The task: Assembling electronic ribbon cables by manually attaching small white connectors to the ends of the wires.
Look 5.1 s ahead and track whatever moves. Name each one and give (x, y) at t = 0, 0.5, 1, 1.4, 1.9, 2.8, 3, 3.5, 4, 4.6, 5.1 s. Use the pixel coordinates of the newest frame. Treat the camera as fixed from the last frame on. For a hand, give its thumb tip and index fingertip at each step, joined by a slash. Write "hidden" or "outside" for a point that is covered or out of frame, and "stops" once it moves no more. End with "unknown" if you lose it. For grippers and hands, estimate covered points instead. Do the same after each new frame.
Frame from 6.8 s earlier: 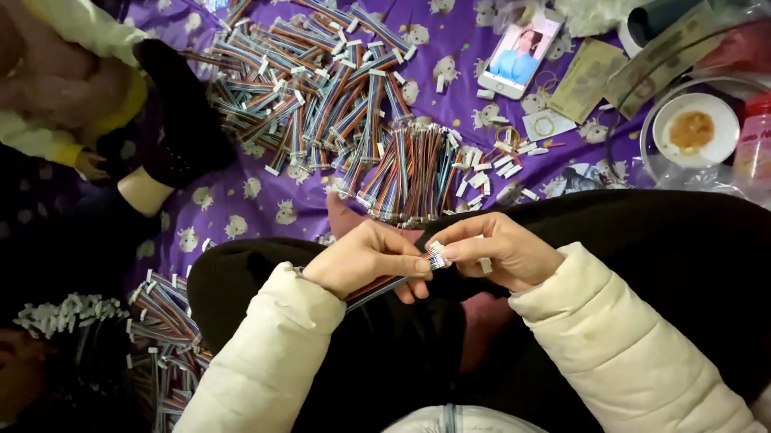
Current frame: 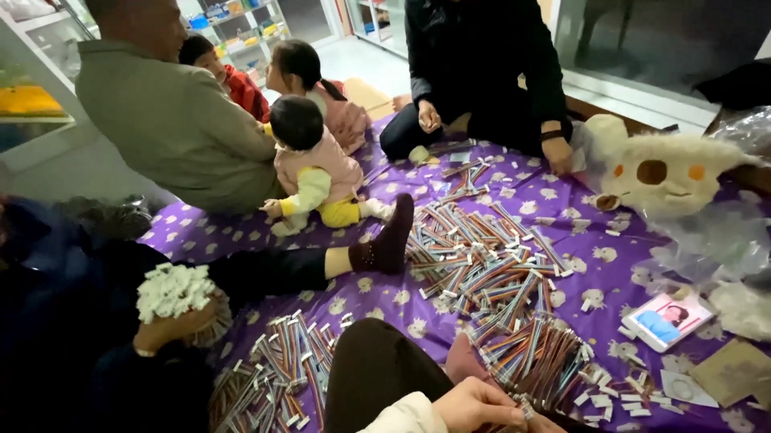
multicolored ribbon cable: hidden outside (488, 419) (492, 405) (497, 405) (493, 404) (492, 407) (492, 405) (489, 410) (491, 409) (496, 413)
small white connector: hidden (532, 422) (540, 424) (545, 415) stops
left hand: (518, 416)/(521, 422) (522, 423)/(524, 432) (533, 428)/(529, 431) (532, 420)/(528, 428) stops

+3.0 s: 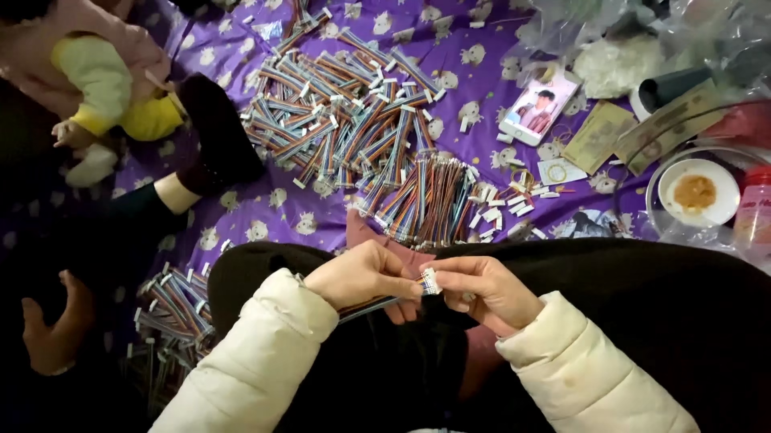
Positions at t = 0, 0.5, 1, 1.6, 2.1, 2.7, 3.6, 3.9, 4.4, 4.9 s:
multicolored ribbon cable: (376, 303) (375, 301) (377, 302) (379, 300) (384, 303) (390, 294) (396, 286) (400, 283) (401, 283) hidden
handful of small white connectors: (467, 296) (467, 286) (467, 278) (465, 278) (469, 281) (472, 278) (470, 279) (469, 278) (472, 277) (478, 277)
left hand: (418, 294)/(414, 300) (419, 293)/(416, 299) (414, 294)/(412, 301) (423, 291)/(419, 299) (418, 291)/(417, 305) (416, 269)/(421, 272) (424, 291)/(424, 300) (426, 277)/(415, 294) (424, 289)/(413, 303) (382, 197)/(384, 188)
right hand: (438, 278)/(426, 261) (437, 279)/(427, 261) (437, 284)/(431, 273) (433, 282)/(430, 270) (431, 282)/(429, 273) (437, 277)/(434, 272) (436, 277)/(433, 270) (436, 270)/(433, 263) (439, 271)/(436, 262) (455, 251)/(449, 252)

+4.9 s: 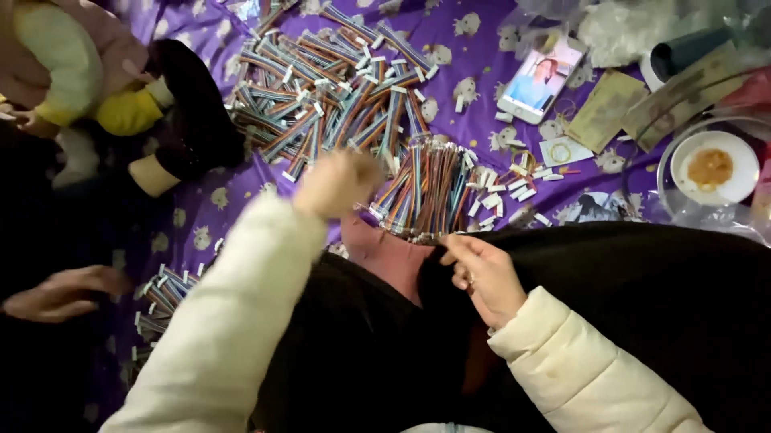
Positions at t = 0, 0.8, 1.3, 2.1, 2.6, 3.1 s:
multicolored ribbon cable: hidden hidden hidden (415, 206) (391, 218) (387, 283)
left hand: (373, 186)/(374, 177) (435, 234)/(420, 237) (433, 228)/(424, 232) (438, 240)/(444, 244) (392, 204)/(403, 208) (414, 231)/(415, 250)
right hand: (448, 238)/(442, 240) (479, 223)/(466, 222) (474, 228)/(466, 220) (431, 265)/(434, 276) (421, 273)/(421, 278) (436, 241)/(441, 269)

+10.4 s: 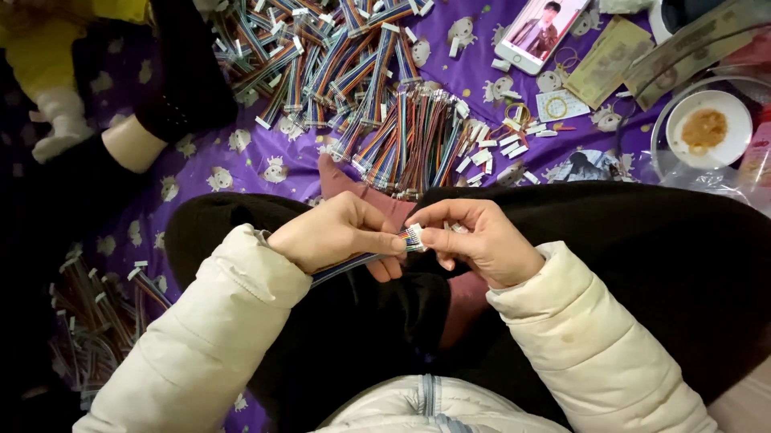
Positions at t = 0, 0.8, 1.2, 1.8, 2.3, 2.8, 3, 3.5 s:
multicolored ribbon cable: (359, 259) (361, 268) (359, 272) (356, 274) (358, 272) (395, 244) (396, 243) (386, 247)

